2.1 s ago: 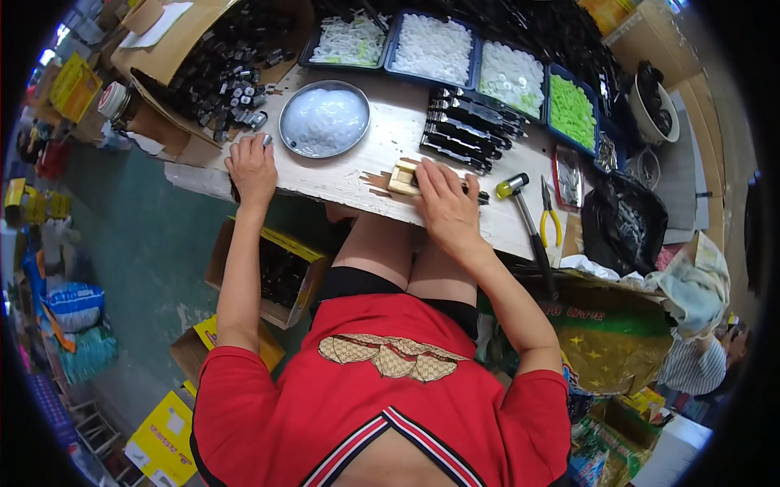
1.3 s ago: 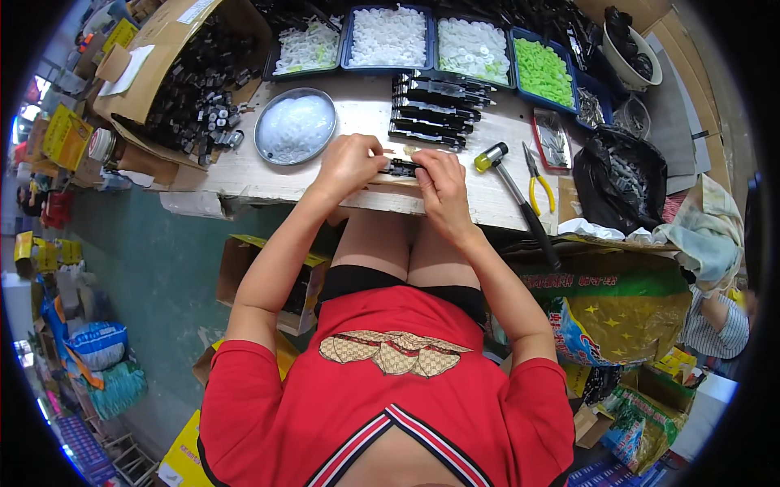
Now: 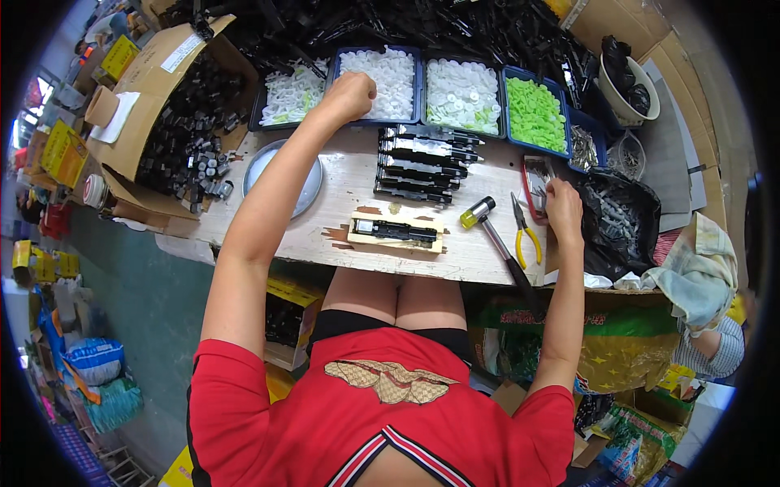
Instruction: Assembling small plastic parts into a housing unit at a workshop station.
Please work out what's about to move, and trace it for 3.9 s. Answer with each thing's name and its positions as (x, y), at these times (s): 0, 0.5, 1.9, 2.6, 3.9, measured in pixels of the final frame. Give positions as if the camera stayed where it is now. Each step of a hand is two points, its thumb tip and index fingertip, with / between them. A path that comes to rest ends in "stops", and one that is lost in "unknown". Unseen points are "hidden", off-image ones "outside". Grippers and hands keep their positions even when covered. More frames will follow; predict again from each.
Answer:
small white plastic gear: (370, 97) (360, 85) (386, 234) (377, 227) hidden
thin metal pin: hidden (546, 191) (395, 229) (384, 224) hidden
left hand: (364, 99)/(370, 96) (358, 82)/(362, 76) (387, 243)/(390, 223) (368, 223)/(369, 209) (444, 101)/(446, 100)
right hand: (553, 194)/(552, 189) (551, 192)/(552, 190) (401, 235)/(402, 230) (393, 230)/(394, 225) (482, 220)/(484, 217)

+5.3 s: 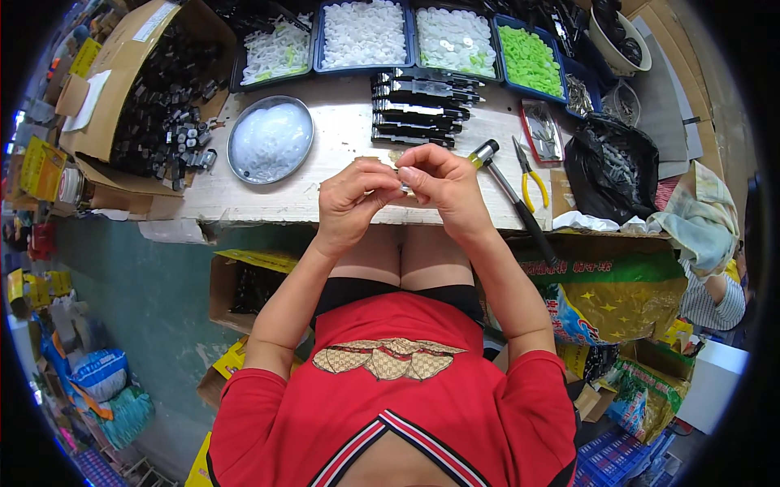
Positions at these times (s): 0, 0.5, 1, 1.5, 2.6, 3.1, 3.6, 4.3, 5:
small green plastic gear: hidden hidden hidden hidden (521, 63) (508, 76) (439, 156) (414, 183) (396, 181)
thin metal pin: hidden hidden hidden (427, 162) hidden hidden (456, 165) (419, 176) (397, 178)
left hand: (398, 193)/(399, 185) (389, 181)/(394, 173) (383, 191)/(384, 170) (389, 184)/(388, 171) (517, 66)/(519, 62) (499, 72)/(511, 76) (437, 158)/(447, 149) (406, 184)/(423, 176) (385, 184)/(399, 176)
right hand: (402, 170)/(400, 164) (407, 182)/(406, 175) (403, 186)/(400, 181) (439, 166)/(438, 160) (537, 122)/(534, 122) (543, 133)/(543, 127) (467, 164)/(461, 157) (424, 171)/(423, 169) (407, 184)/(401, 172)

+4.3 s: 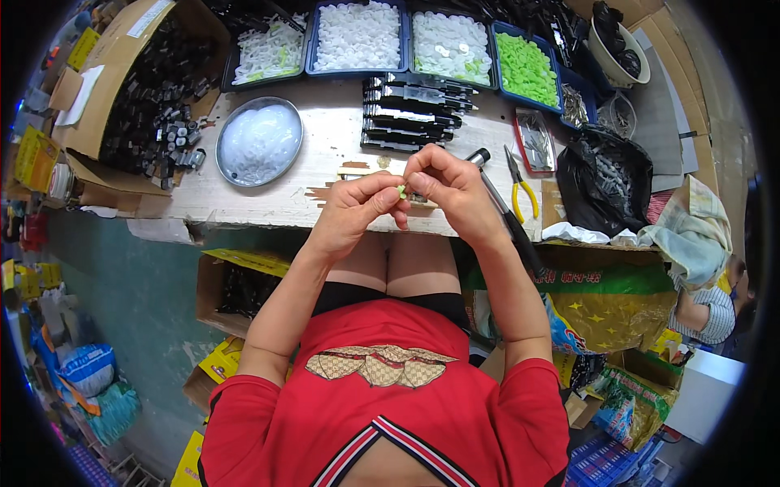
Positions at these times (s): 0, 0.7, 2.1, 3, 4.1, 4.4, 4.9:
small green plastic gear: (401, 191) (382, 189) (379, 184) hidden (384, 182) stops
thin metal pin: (406, 184) (383, 185) hidden hidden hidden hidden hidden
gray plastic cylinder part: hidden hidden hidden hidden (611, 177) (633, 178) (560, 163)
white plastic plunger rod: hidden hidden hidden hidden (247, 58) (261, 157) (265, 159)
left hand: (392, 192)/(410, 184) (372, 191)/(386, 183) (378, 192)/(378, 185) (381, 189)/(382, 181) (246, 55)/(246, 53) (262, 164)/(259, 153) (264, 161)/(262, 155)
right hand: (411, 179)/(410, 177) (394, 191)/(388, 180) (400, 188)/(398, 184) (601, 182)/(606, 172) (608, 185)/(614, 183) (631, 183)/(636, 171) (555, 171)/(563, 152)

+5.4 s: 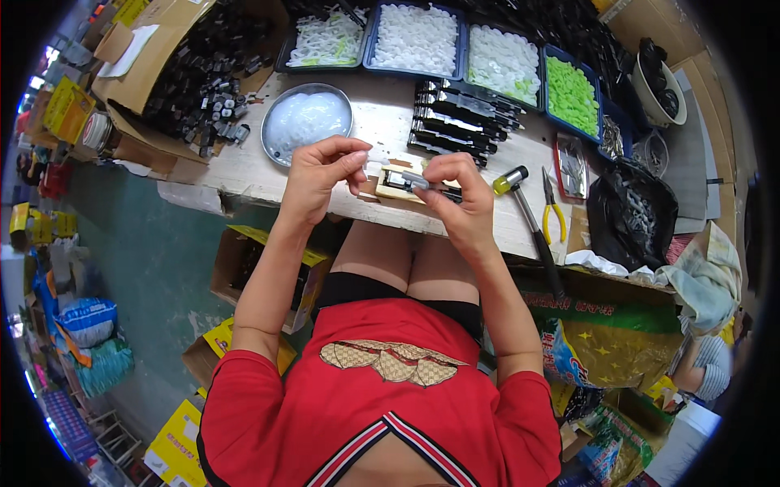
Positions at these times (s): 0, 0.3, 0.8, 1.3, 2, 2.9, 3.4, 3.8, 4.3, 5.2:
gray plastic cylinder part: (416, 181) (419, 178) (416, 187) (455, 191) (447, 189) (444, 192) (449, 196) (449, 196) (449, 196) hidden
white plastic plunger rod: (377, 157) (394, 167) (400, 184) hidden hidden hidden hidden hidden hidden hidden
black plastic housing cover: hidden hidden hidden hidden hidden hidden (605, 67) (585, 44) (576, 62) (410, 179)
left hand: (361, 155)/(369, 149) (378, 161)/(386, 155) (395, 171)/(404, 169) (419, 190)/(420, 172) (424, 194)/(427, 174) (418, 195)/(417, 192) (416, 205)/(415, 199) (417, 200)/(416, 195) (407, 199)/(405, 176) (393, 189)/(397, 158)
right hand: (418, 191)/(431, 181) (422, 190)/(437, 182) (435, 195)/(439, 194) (471, 202)/(475, 190) (456, 197)/(460, 186) (470, 210)/(458, 198) (596, 77)/(601, 73) (584, 30)/(585, 24) (584, 45)/(575, 34) (407, 191)/(410, 175)

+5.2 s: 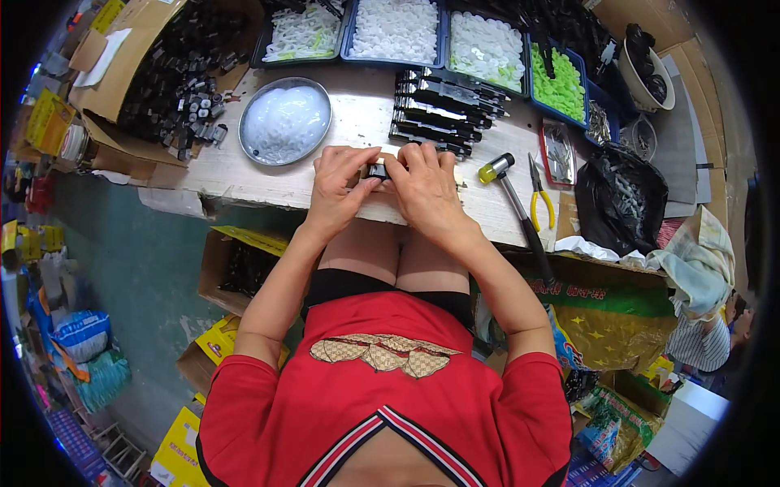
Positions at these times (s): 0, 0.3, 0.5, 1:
black plastic housing cover: (392, 172) (405, 176) (416, 180) (417, 179)
yellow-tipped mallet with black handle: (519, 211) (519, 211) (517, 205) (490, 214)
left hand: (376, 183)/(379, 151) (376, 184)/(390, 153) (374, 183)/(400, 163) (365, 185)/(413, 176)
right hand: (390, 184)/(392, 167) (427, 184)/(432, 154) (502, 187)/(514, 169) (472, 202)/(474, 184)

